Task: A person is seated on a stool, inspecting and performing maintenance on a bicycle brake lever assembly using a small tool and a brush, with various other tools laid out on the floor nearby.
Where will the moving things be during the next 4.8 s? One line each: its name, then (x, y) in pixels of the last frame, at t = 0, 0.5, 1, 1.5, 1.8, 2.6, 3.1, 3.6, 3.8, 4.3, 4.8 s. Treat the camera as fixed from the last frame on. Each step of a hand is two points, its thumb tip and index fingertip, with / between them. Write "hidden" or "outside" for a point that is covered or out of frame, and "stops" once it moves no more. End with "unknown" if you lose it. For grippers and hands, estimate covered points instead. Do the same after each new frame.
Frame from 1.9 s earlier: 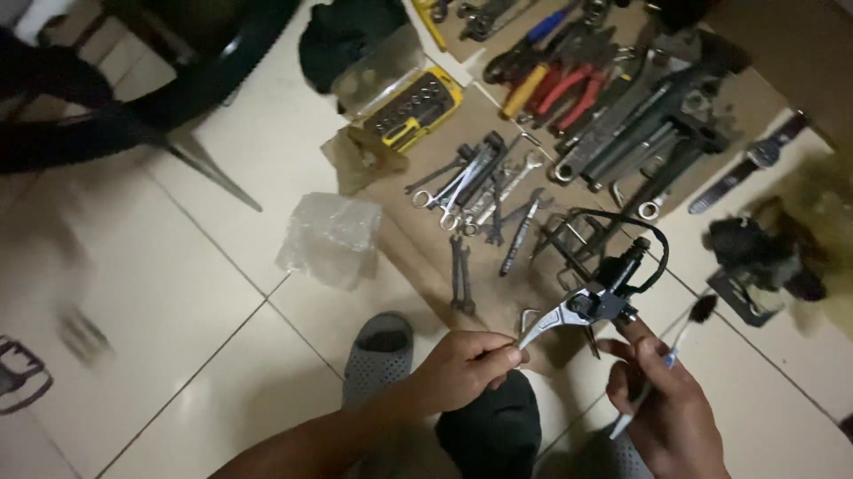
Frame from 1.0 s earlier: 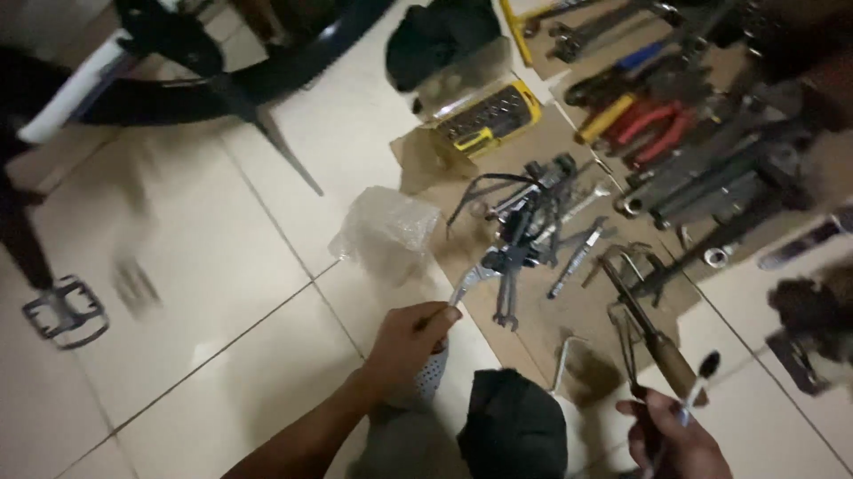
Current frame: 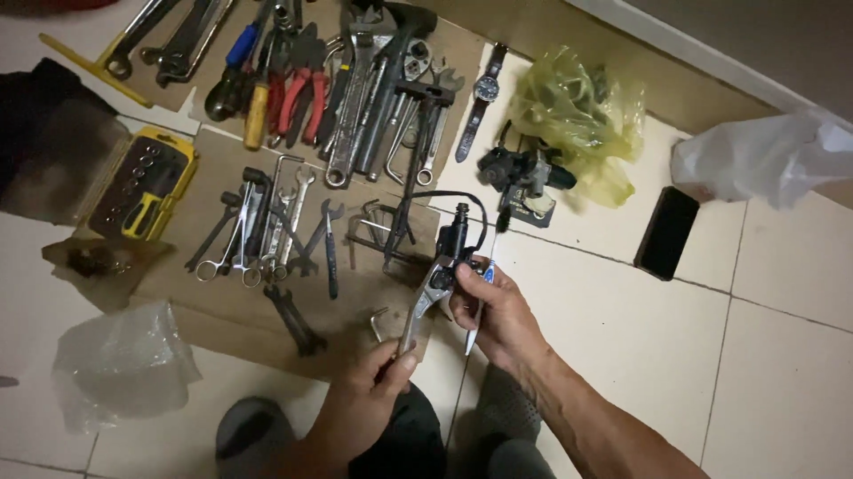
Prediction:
brake lever assembly with cable: (441, 274) (375, 285) (226, 312) (222, 335) (229, 318) (275, 299) (254, 287) (266, 284) (257, 299) (175, 335) (154, 330)
blue and white toothbrush: (488, 275) (466, 290) (424, 329) (252, 322) (280, 301) (331, 281) (314, 267) (323, 266) (313, 273) (226, 303) (200, 304)
small brownish bag of hardware: (104, 266) (104, 266) (104, 266) (104, 266) (104, 266) (29, 273) (16, 256) (28, 258) stops
clear bubble wrap bag: (124, 366) (124, 366) (124, 366) (124, 366) (124, 366) (124, 366) (124, 366) (91, 368) outside outside outside
left hand: (410, 360)/(421, 358) (323, 389)/(339, 390) (191, 417)/(211, 408) (191, 429)/(212, 436) (197, 413)/(207, 426) (16, 312)/(18, 285) outside (42, 380)/(39, 376) outside outside (126, 360)/(144, 352)
right hand: (456, 270)/(463, 277) (433, 293)/(429, 272) (395, 336)/(396, 333) (216, 343)/(233, 342) (242, 322)/(249, 301) (302, 305)/(305, 290) (287, 289)/(291, 273) (297, 287)/(303, 272) (287, 298)/(290, 283) (199, 338)/(204, 320) (160, 327)/(181, 308)

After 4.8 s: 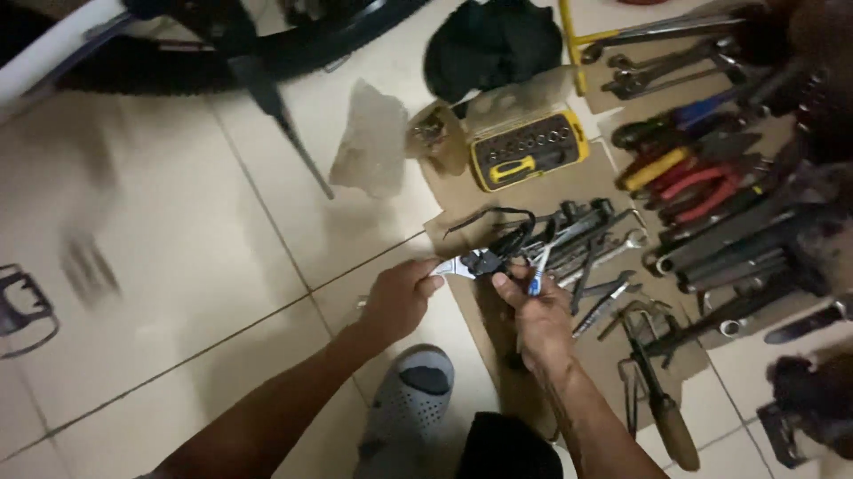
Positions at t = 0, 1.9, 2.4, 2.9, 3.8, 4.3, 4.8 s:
brake lever assembly with cable: (477, 263) (476, 214) (490, 221) (486, 209) (487, 221) (490, 210) (494, 211)
blue and white toothbrush: (536, 282) hidden hidden outside outside outside outside
left hand: (448, 268)/(439, 262) (432, 232)/(440, 222) (462, 237)/(458, 253) (447, 227)/(453, 226) (445, 238)/(456, 234) (442, 247)/(456, 230) (435, 236)/(458, 231)

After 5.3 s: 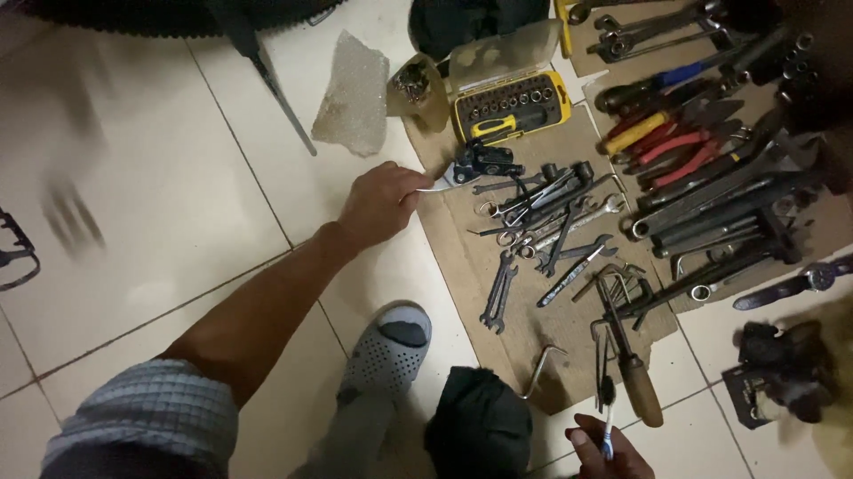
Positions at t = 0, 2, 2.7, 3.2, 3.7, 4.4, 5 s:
brake lever assembly with cable: (469, 165) (428, 163) (452, 168) stops
blue and white toothbrush: (608, 436) (573, 411) (557, 366) stops
yellow plastic bag of parts: (829, 366) (829, 366) (829, 366) outside outside outside outside
left hand: (410, 190)/(430, 186) (391, 198)/(393, 171) (479, 391)/(476, 376) unknown
right hand: (576, 431)/(577, 421) (566, 421)/(577, 415) (752, 431)/(775, 419) outside outside outside outside

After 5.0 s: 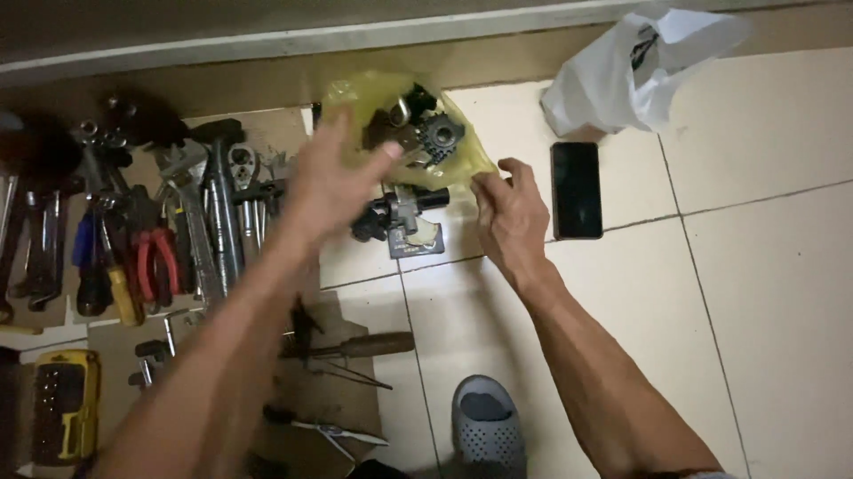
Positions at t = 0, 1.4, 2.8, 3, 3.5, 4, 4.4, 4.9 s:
ignition switch with wire and connector: (413, 204) (419, 206) (448, 230) stops
left hand: (409, 162)/(360, 124) outside outside outside outside outside outside outside
right hand: (479, 185)/(480, 184) (419, 221)/(430, 225) (405, 256)/(398, 229) (431, 249)/(403, 227) (441, 258)/(424, 239) (432, 252)/(433, 249) (441, 254)/(432, 249) (345, 268)/(357, 216)

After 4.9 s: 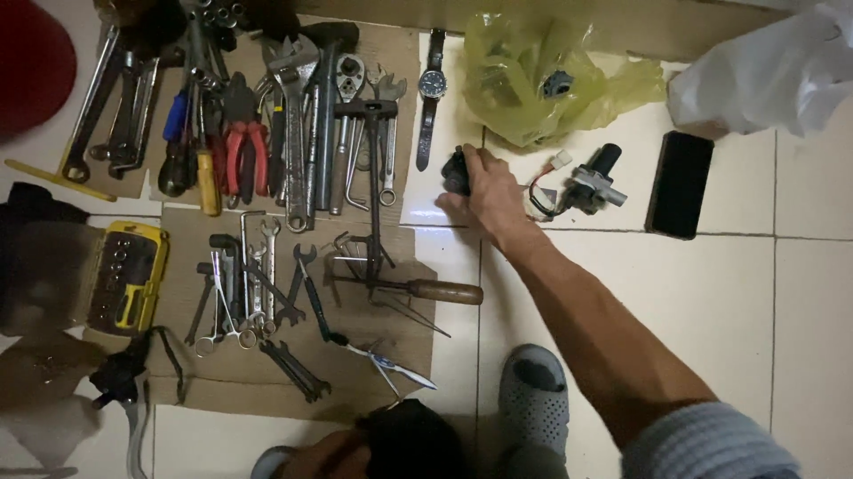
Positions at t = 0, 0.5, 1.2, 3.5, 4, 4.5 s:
ignition switch with wire and connector: (594, 181) (594, 181) (603, 181) (607, 170) stops
right hand: (441, 202)/(465, 151) (494, 213)/(517, 173) (577, 196)/(603, 184) (757, 138)/(849, 108) (722, 124)/(776, 95) (625, 83)/(638, 59)

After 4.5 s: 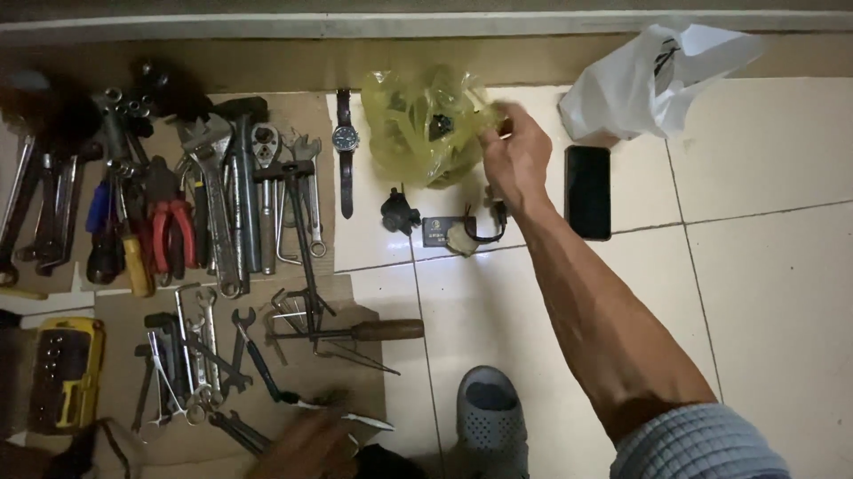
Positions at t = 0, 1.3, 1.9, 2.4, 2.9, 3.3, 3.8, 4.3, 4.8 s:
left hand: (346, 445)/(358, 397) (389, 156)/(353, 109) (397, 162)/(373, 109) (403, 169)/(378, 114) (404, 195)/(391, 135) (317, 392)/(329, 366) outside outside outside
right hand: (484, 126)/(492, 103) (427, 183)/(435, 158) (449, 179)/(450, 163) (432, 175)/(439, 167) (448, 157)/(462, 141) (401, 278)/(401, 273) outside (360, 410)/(351, 394) (419, 192)/(433, 175)

